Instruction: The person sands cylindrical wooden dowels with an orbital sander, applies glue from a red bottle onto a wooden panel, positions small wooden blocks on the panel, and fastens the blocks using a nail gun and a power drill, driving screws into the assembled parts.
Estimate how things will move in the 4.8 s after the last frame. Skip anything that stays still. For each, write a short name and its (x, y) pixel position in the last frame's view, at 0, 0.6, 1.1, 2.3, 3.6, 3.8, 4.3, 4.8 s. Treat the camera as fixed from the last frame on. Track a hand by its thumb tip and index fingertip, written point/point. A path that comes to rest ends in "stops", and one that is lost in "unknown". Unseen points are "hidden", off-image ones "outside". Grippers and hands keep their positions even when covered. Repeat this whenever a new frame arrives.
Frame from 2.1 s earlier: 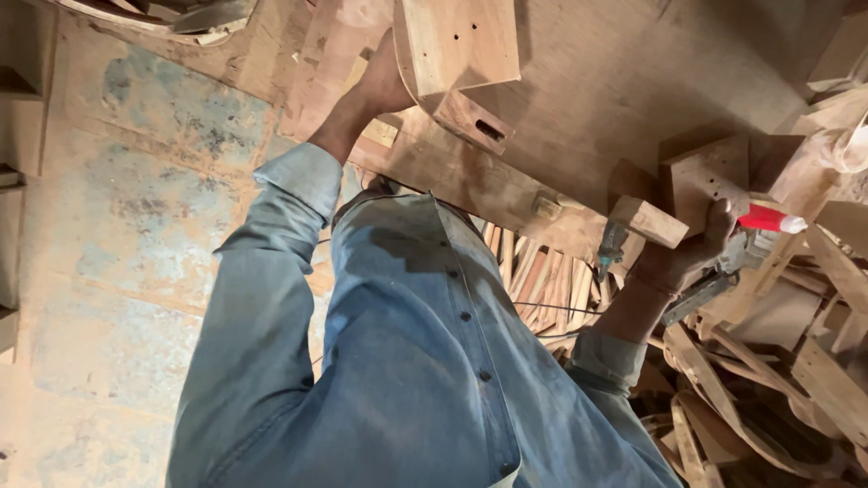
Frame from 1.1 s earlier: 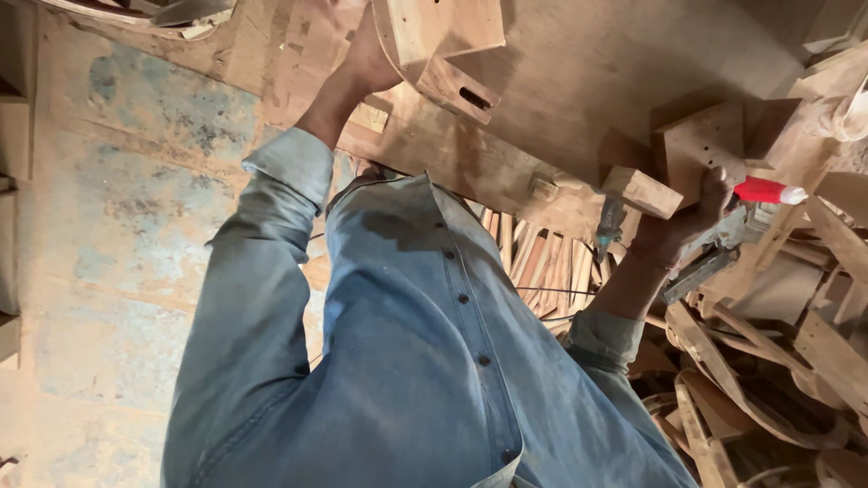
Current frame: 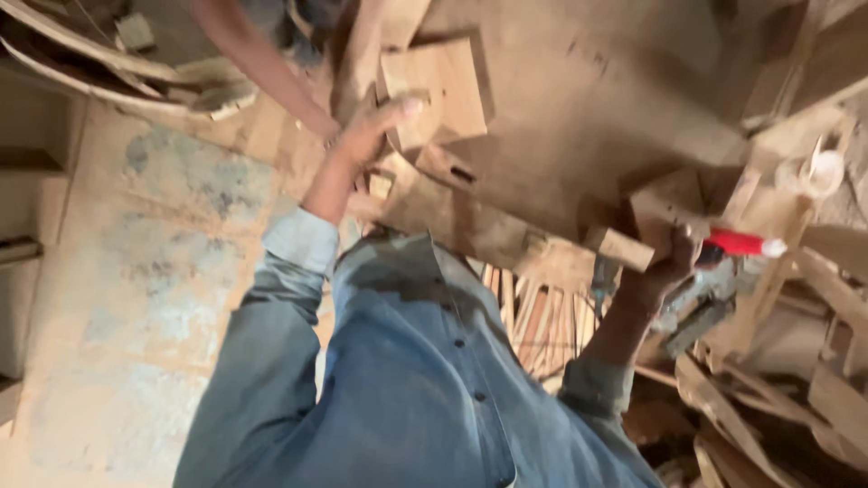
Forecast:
plywood panel with corner blocks: (583, 102) (588, 71) (586, 71) (461, 178) (451, 183) (453, 184) (462, 184) (502, 176)
left hand: (410, 110)/(416, 89) (407, 103)/(408, 76) (409, 102)/(417, 73) (363, 125)/(358, 96) (359, 124)/(355, 95) (359, 123)/(357, 94) (356, 120)/(352, 89) (348, 125)/(339, 83)
right hand: (688, 235)/(684, 235) (691, 226)/(683, 223) (691, 225)/(679, 223) (646, 280)/(640, 265) (593, 251)/(584, 237) (595, 251)/(586, 236) (597, 254)/(591, 238) (698, 227)/(702, 234)

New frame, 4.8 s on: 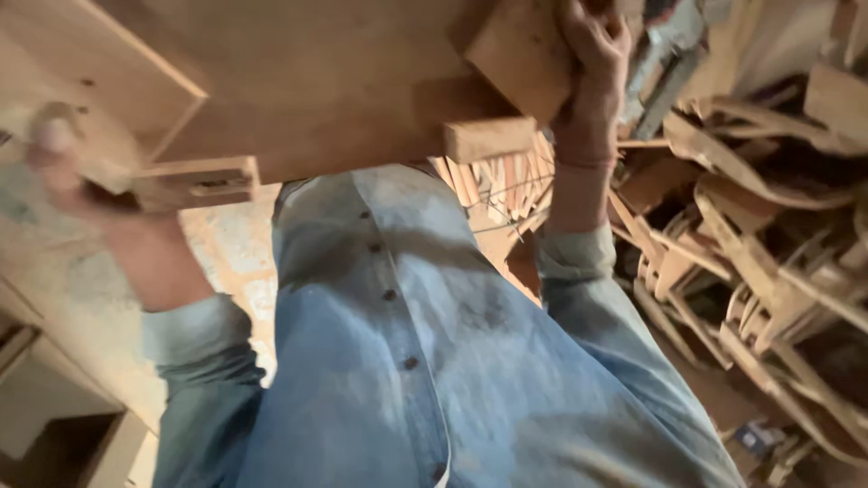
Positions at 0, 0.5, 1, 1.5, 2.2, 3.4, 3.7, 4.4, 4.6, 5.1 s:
plywood panel with corner blocks: (332, 68) (348, 59) (353, 49) outside outside outside stops
gray pneumatic nail gun: (665, 65) (665, 65) (665, 65) (665, 65) (665, 65) (665, 65) (665, 65) (683, 25) (678, 27) (687, 73)
left hand: (90, 127)/(37, 65) (76, 145)/(20, 69) (91, 155)/(33, 88) (93, 99)/(67, 54) (446, 9)/outside (416, 51)/(394, 11) (398, 79)/(369, 33) (412, 29)/outside (413, 28)/outside (428, 40)/outside
right hand: (584, 24)/(592, 31) (596, 16)/outside (600, 23)/(593, 0) (580, 15)/outside outside (686, 24)/(692, 7) (613, 75)/(620, 64) (640, 28)/(686, 37) (636, 26)/(683, 38) (676, 61)/(678, 62)

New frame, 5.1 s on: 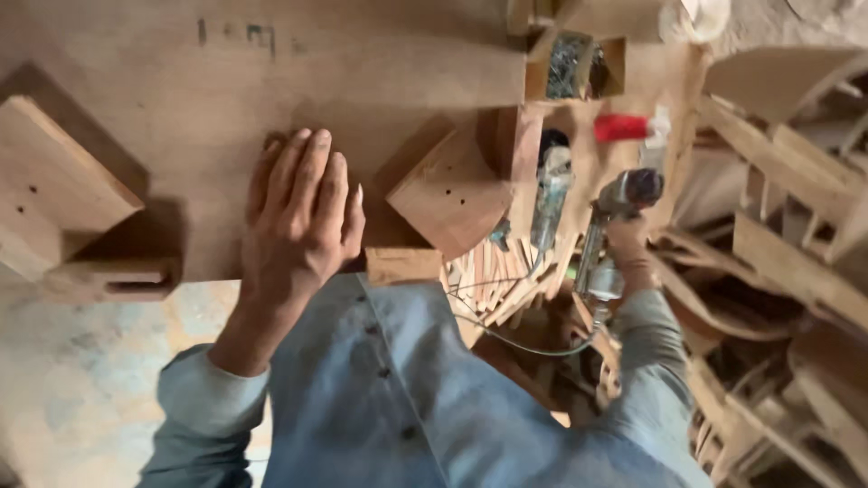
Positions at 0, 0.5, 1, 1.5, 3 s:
gray pneumatic nail gun: (618, 217) (713, 297) (624, 255) (599, 249) outside
left hand: (350, 187)/(335, 155) (368, 229)/(393, 175) (370, 221)/(405, 176) (377, 223)/(406, 169) (400, 260)/(396, 191)
right hand: (612, 203)/(616, 203) (728, 332)/(676, 325) (678, 360)/(661, 304) (626, 314)/(608, 302) (246, 254)/(194, 186)

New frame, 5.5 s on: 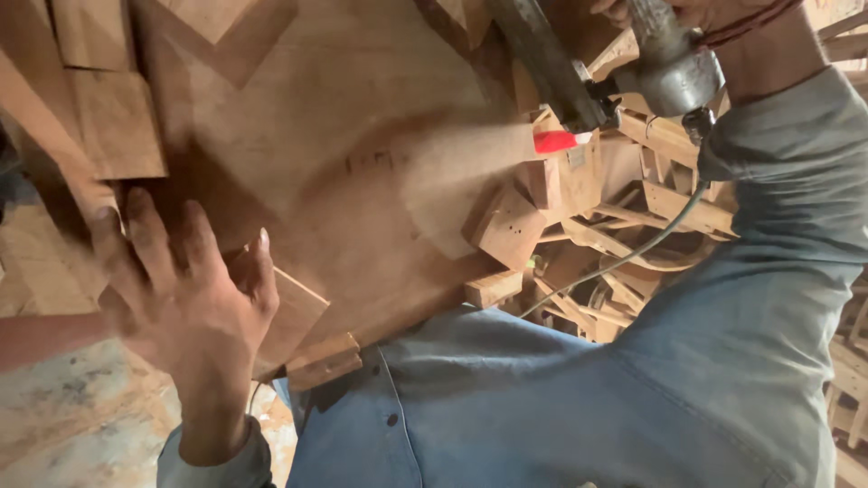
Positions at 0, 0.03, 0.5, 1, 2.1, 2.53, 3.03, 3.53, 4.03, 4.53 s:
gray pneumatic nail gun: (596, 57) (598, 55) (603, 58) (585, 50) (595, 195) (570, 190) stops

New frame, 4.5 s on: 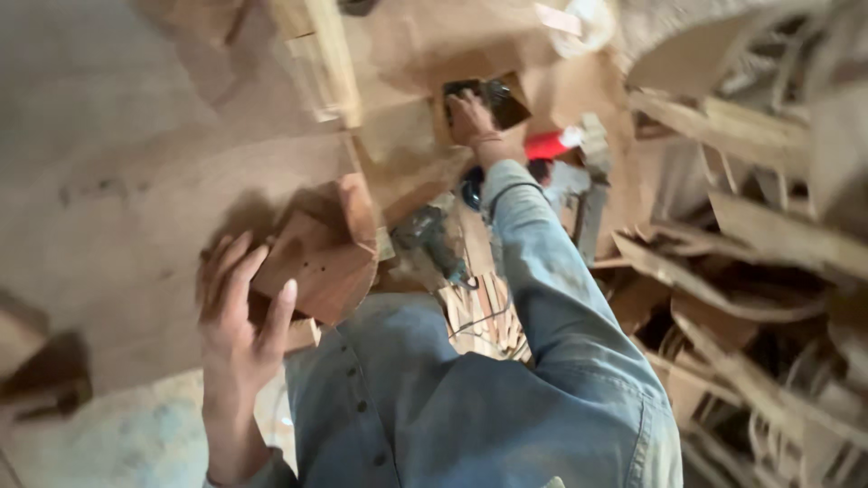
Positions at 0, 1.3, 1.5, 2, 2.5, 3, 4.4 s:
teal corded power drill: (431, 240) (431, 240) (431, 240) (431, 240) hidden hidden (448, 221)
long silver screw: hidden hidden (210, 246) (248, 225) (324, 253) (327, 259) (326, 268)
long silver screw: hidden hidden hidden hidden (188, 284) hidden (305, 265)
left hand: (291, 283)/(263, 249) (245, 264)/(189, 221) (216, 282)/(111, 242) (182, 293)/(171, 260) (203, 286)/(197, 275) (308, 255)/(290, 251) (269, 380)/(270, 374)
right hand: (451, 117)/(446, 96) (409, 113)/(415, 98) (233, 247)/(230, 226) (257, 238)/(257, 227) (335, 256)/(321, 242) (340, 271)/(332, 234) (430, 246)/(452, 223)

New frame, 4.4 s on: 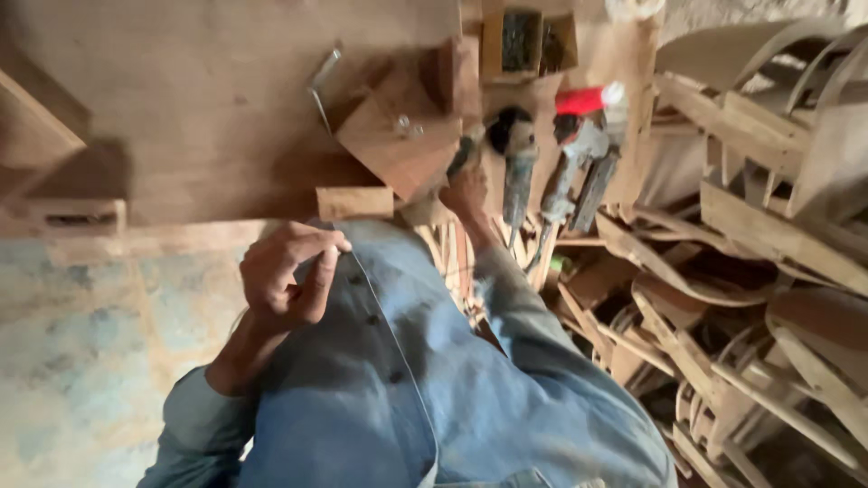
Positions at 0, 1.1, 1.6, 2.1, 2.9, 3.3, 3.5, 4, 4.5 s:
teal corded power drill: (462, 159) (604, 176) (597, 128) (575, 112) (574, 159) (571, 178) (567, 179) (574, 186) (568, 192)
left hand: (335, 239)/(341, 232) (430, 218)/(433, 198) (443, 223)/(448, 204) (427, 233)/(433, 215) (392, 255)/(397, 239) (391, 259)/(396, 243) stops
right hand: (446, 178)/(471, 159) (569, 242)/(572, 177) (585, 210)/(564, 141) (578, 179)/(570, 165) (560, 220)/(543, 178) (592, 249)/(545, 143) (596, 252)/(547, 145) (598, 252)/(549, 133) (593, 248)/(551, 127)

